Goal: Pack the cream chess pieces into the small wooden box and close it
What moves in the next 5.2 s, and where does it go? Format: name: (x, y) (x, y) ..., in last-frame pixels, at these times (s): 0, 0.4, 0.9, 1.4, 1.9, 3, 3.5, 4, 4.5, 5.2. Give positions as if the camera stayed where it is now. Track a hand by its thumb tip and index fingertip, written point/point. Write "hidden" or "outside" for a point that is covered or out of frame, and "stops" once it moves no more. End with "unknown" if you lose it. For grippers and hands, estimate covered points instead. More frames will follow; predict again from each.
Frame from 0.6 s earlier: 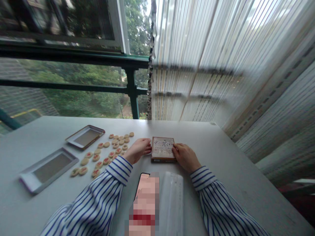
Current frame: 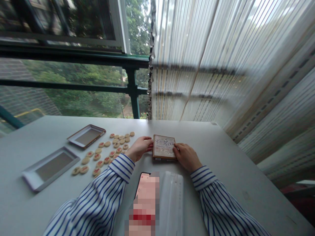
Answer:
closed brown Chinese chess box with printed lid: (164, 147) (165, 146) (164, 147) (165, 147) (164, 147) (165, 145) (164, 148) (165, 148) (165, 145) (173, 142)
left hand: (155, 141)/(154, 139) (157, 144)/(153, 139) (157, 144)/(156, 140) (157, 145)/(157, 141) (157, 145)/(156, 141) (156, 145)/(156, 142) (154, 143)/(155, 143) (155, 141)/(157, 145) (158, 145)/(157, 144) (164, 139)/(166, 141)

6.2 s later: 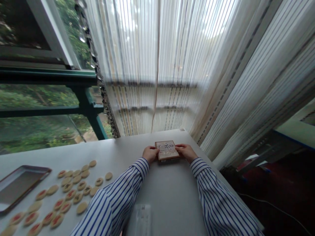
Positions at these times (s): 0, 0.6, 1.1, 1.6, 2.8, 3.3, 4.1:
left hand: (160, 149)/(156, 147) (161, 148)/(159, 148) (161, 148)/(156, 141) (161, 148)/(159, 143) (167, 158)/(162, 144) stops
right hand: (174, 148)/(174, 146) (175, 146)/(175, 144) (176, 145)/(174, 144) (171, 148)/(170, 142) (166, 147)/(164, 141) (167, 146)/(166, 140) (174, 149)/(173, 142)

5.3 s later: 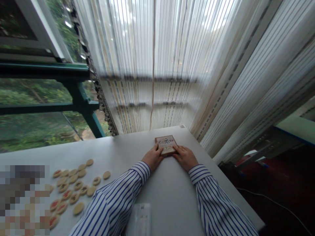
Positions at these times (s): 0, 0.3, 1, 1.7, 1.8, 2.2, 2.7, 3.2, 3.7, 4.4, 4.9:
left hand: (163, 158)/(163, 148) (163, 157)/(163, 147) (164, 149)/(162, 139) (164, 149)/(161, 140) (164, 149)/(161, 139) (163, 159)/(161, 147) (162, 157)/(161, 147) (162, 157)/(162, 147) (162, 155)/(161, 148) (163, 151)/(160, 140) (164, 151)/(159, 140)
right hand: (174, 155)/(173, 146) (174, 155)/(173, 146) (170, 144)/(169, 137) (169, 144)/(169, 136) (171, 145)/(170, 137) (175, 156)/(174, 145) (175, 154)/(174, 144) (175, 154)/(174, 144) (177, 153)/(174, 145) (173, 146)/(172, 138) (172, 145)/(171, 138)

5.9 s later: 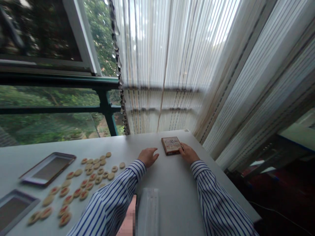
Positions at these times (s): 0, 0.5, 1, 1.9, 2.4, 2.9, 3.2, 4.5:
left hand: (158, 154)/(157, 149) (168, 158)/(169, 152) (168, 159)/(169, 154) (148, 154)/(148, 148) (129, 158)/(130, 155) (113, 169)/(115, 165) (103, 175)/(105, 170) (9, 222)/(13, 211)
right hand: (180, 148)/(178, 143) (181, 151)/(178, 146) (181, 151)/(178, 147) (177, 152)/(176, 145) (161, 156)/(158, 149) (145, 160)/(143, 154) (137, 162)/(134, 157) (91, 175)/(90, 171)

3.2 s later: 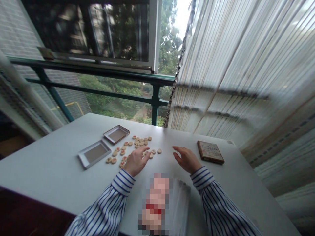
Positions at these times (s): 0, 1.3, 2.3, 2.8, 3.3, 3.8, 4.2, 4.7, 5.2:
white open box tray with brown bottom: (94, 153) (94, 153) (94, 153) (94, 153) (97, 155) (96, 155) (97, 153) (104, 148) (118, 144)
left hand: (150, 152)/(150, 149) (103, 156)/(104, 152) (78, 162)/(73, 157) (83, 162)/(79, 157) (86, 163)/(81, 157) (85, 163)/(80, 157) (83, 162)/(79, 156) (87, 159)/(86, 152) (103, 155)/(103, 147)
right hand: (175, 153)/(172, 148) (141, 148)/(140, 146) (119, 150)/(119, 149) (110, 150)/(110, 149) (107, 151)/(110, 153) (108, 151)/(110, 154) (108, 149)/(110, 153) (115, 146)/(116, 148) (128, 144)/(127, 144)

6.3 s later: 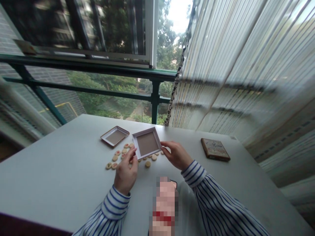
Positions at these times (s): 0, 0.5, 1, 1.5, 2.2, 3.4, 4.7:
white open box tray with brown bottom: (147, 143) (156, 144) (164, 146) (171, 148) (177, 151) (179, 156) (180, 159)
left hand: (136, 157)/(136, 148) (145, 157)/(145, 148) (153, 157)/(153, 148) (162, 158)/(162, 149) (167, 161)/(167, 153) (168, 166)/(169, 157) (169, 168)/(170, 160)
right hand: (162, 148)/(158, 144) (171, 152)/(167, 147) (179, 156)/(175, 150) (186, 159)/(183, 153) (191, 162)/(188, 156) (193, 168)/(189, 163) (194, 168)/(191, 164)

